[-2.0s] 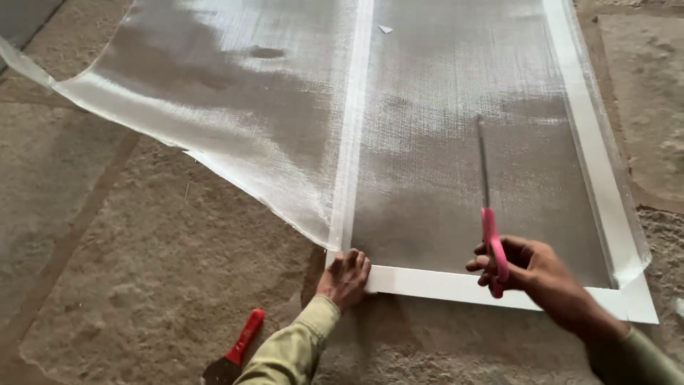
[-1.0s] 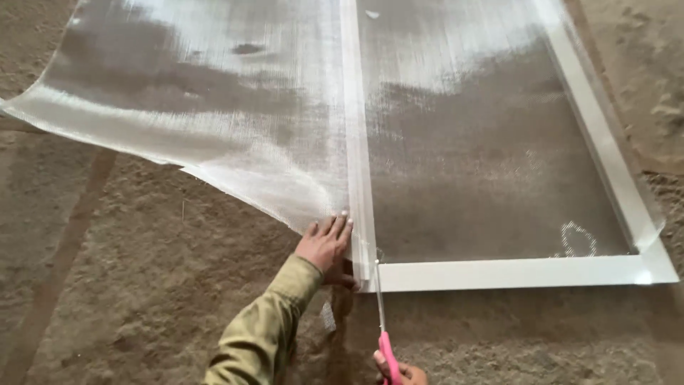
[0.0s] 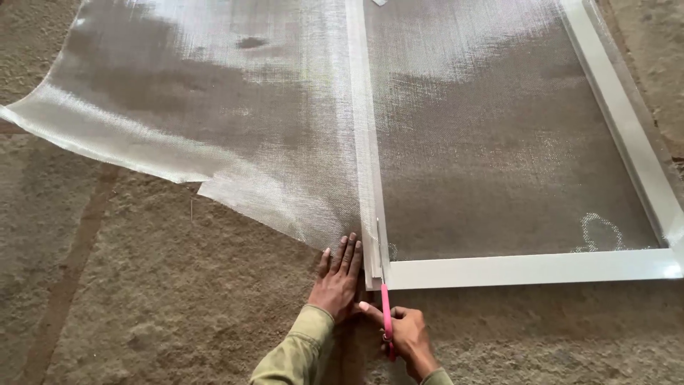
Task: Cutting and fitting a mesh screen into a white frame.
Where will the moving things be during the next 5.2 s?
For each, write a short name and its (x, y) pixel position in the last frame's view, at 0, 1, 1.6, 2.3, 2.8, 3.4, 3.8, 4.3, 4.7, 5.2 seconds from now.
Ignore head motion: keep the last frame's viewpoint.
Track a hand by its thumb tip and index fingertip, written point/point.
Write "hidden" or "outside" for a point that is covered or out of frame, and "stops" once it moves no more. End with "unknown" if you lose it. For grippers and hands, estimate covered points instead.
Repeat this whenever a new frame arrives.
pink-handled scissors: (385, 290) (386, 278) (385, 266) (379, 247) (377, 236) (379, 227) (379, 217) (380, 205) (379, 204) (384, 202)
left hand: (360, 282)/(356, 243) (380, 315)/(356, 246) (380, 312)/(355, 243) (349, 284)/(363, 251) (357, 292)/(361, 251) (364, 301)/(362, 257) (370, 305)/(365, 255) (382, 332)/(365, 258) (387, 289)/(364, 249) (402, 275)/(366, 244)
right hand: (366, 308)/(382, 329) (367, 295)/(379, 318) (366, 279)/(377, 302) (363, 259)/(376, 282) (363, 245)/(375, 270) (363, 237)/(376, 260) (363, 232)/(378, 249) (365, 214)/(377, 234) (365, 209)/(375, 235) (367, 213)/(380, 231)

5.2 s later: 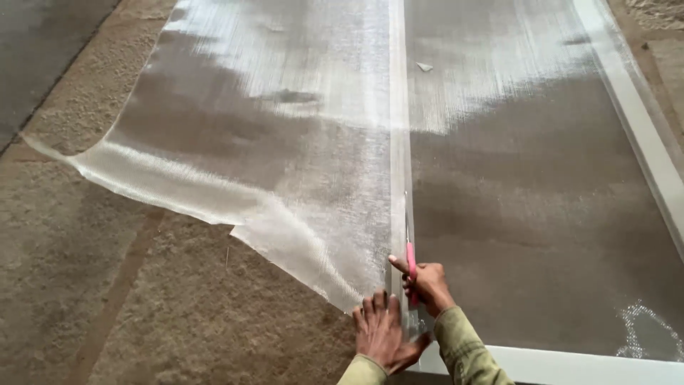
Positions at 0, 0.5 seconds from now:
left hand: (427, 332)/(389, 292) (419, 311)/(384, 279)
right hand: (392, 260)/(404, 278) (394, 243)/(402, 267)

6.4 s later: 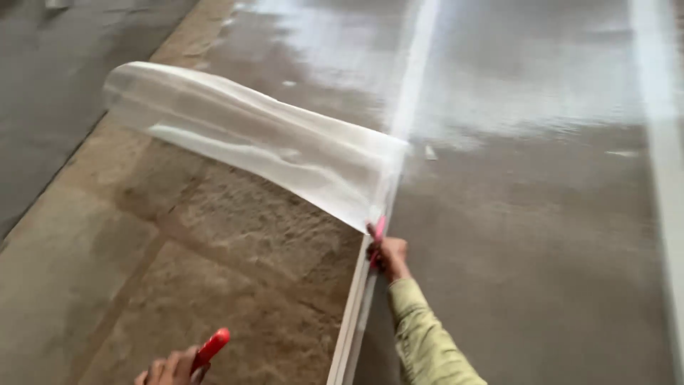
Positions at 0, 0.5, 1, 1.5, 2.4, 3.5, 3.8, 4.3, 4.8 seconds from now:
pink-handled scissors: (379, 228) (386, 223) (421, 275) (417, 227) (409, 198) (414, 176) (414, 180) (422, 160) (423, 160)
wire mesh sheet: (347, 123) (347, 123) (368, 101) (373, 132) (371, 133) (370, 140) (372, 140) (378, 139) (379, 137)
red-handled scraper: (203, 356) (302, 236) (316, 249) hidden hidden hidden hidden hidden hidden
left hand: (201, 366)/(195, 349) (291, 238)/(298, 224) (454, 147)/(465, 132) (391, 165)/(397, 137) (385, 239)/(361, 209) (409, 249)/(385, 215) (409, 252)/(384, 220) (413, 255)/(387, 223) (415, 255)/(389, 224)
right hand: (368, 227)/(372, 247) (377, 229)/(378, 253) (413, 278)/(411, 273) (406, 230)/(408, 257) (396, 205)/(401, 225) (399, 180)/(406, 202) (398, 187)/(407, 205) (409, 160)/(414, 183) (409, 167)/(416, 184)

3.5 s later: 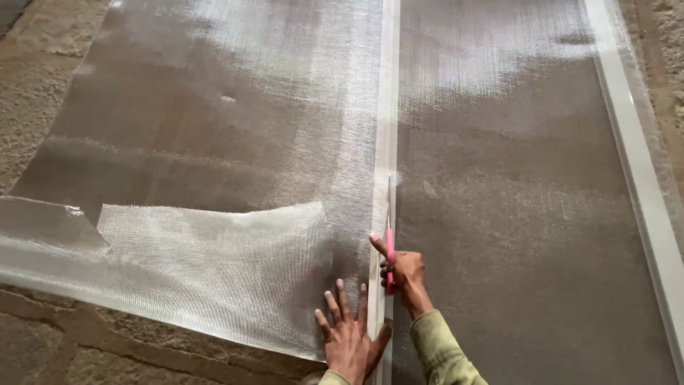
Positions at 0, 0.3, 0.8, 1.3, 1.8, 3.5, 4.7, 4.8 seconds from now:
pink-handled scissors: (390, 234) (389, 236) (397, 212) (396, 208) (398, 185) (416, 167) (424, 156) (430, 167)
wire mesh sheet: (326, 171) (328, 171) (335, 169) (335, 165) (336, 169) hidden hidden (350, 167)
right hand: (374, 241)/(382, 265) (372, 248)/(382, 266) (383, 214)/(388, 237) (381, 218)/(389, 236) (384, 190)/(392, 209) (405, 174)/(408, 187) (415, 159)/(423, 185) (421, 168)/(428, 195)

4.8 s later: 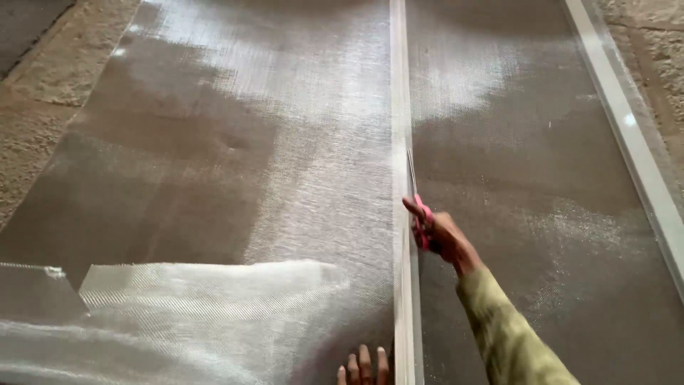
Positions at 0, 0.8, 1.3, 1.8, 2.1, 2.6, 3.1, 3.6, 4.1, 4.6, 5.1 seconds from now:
pink-handled scissors: (417, 200) (512, 243) (568, 181) (515, 203) (489, 214) (421, 250) (427, 266) (411, 232) (404, 216) (404, 204) (405, 205)
wire mesh sheet: (337, 198) (323, 159) (333, 129) (347, 145) (342, 148) (338, 160) (341, 161) (337, 159) (340, 156) (342, 154) (345, 148)
left hand: (387, 364)/(378, 350) (395, 268)/(377, 224) (366, 250)/(357, 197) (360, 237)/(345, 205) (379, 242)/(376, 218) (410, 260)/(391, 227) (406, 260)/(393, 231) (408, 265)/(393, 232) (404, 260)/(392, 233) (404, 264)/(393, 233) (403, 271)/(391, 241)
right hand: (409, 201)/(417, 228) (506, 257)/(526, 286) (576, 216)/(638, 209) unknown

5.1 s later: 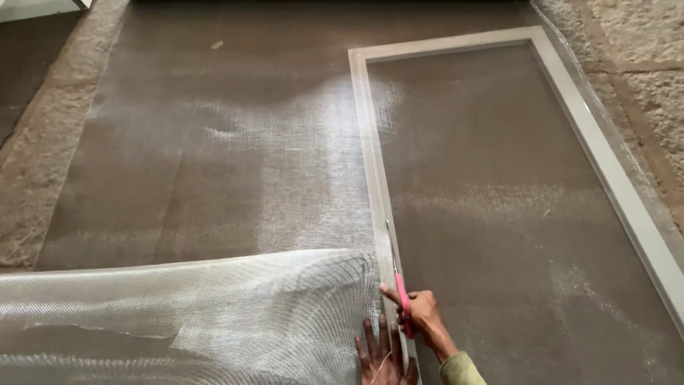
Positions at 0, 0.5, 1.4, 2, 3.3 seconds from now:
pink-handled scissors: (399, 278) (397, 247) (391, 223) (388, 234) (386, 201)
right hand: (385, 286)/(399, 307) (383, 261)/(398, 277) (378, 236)/(391, 254) (380, 245)/(389, 266) (374, 211)/(384, 227)

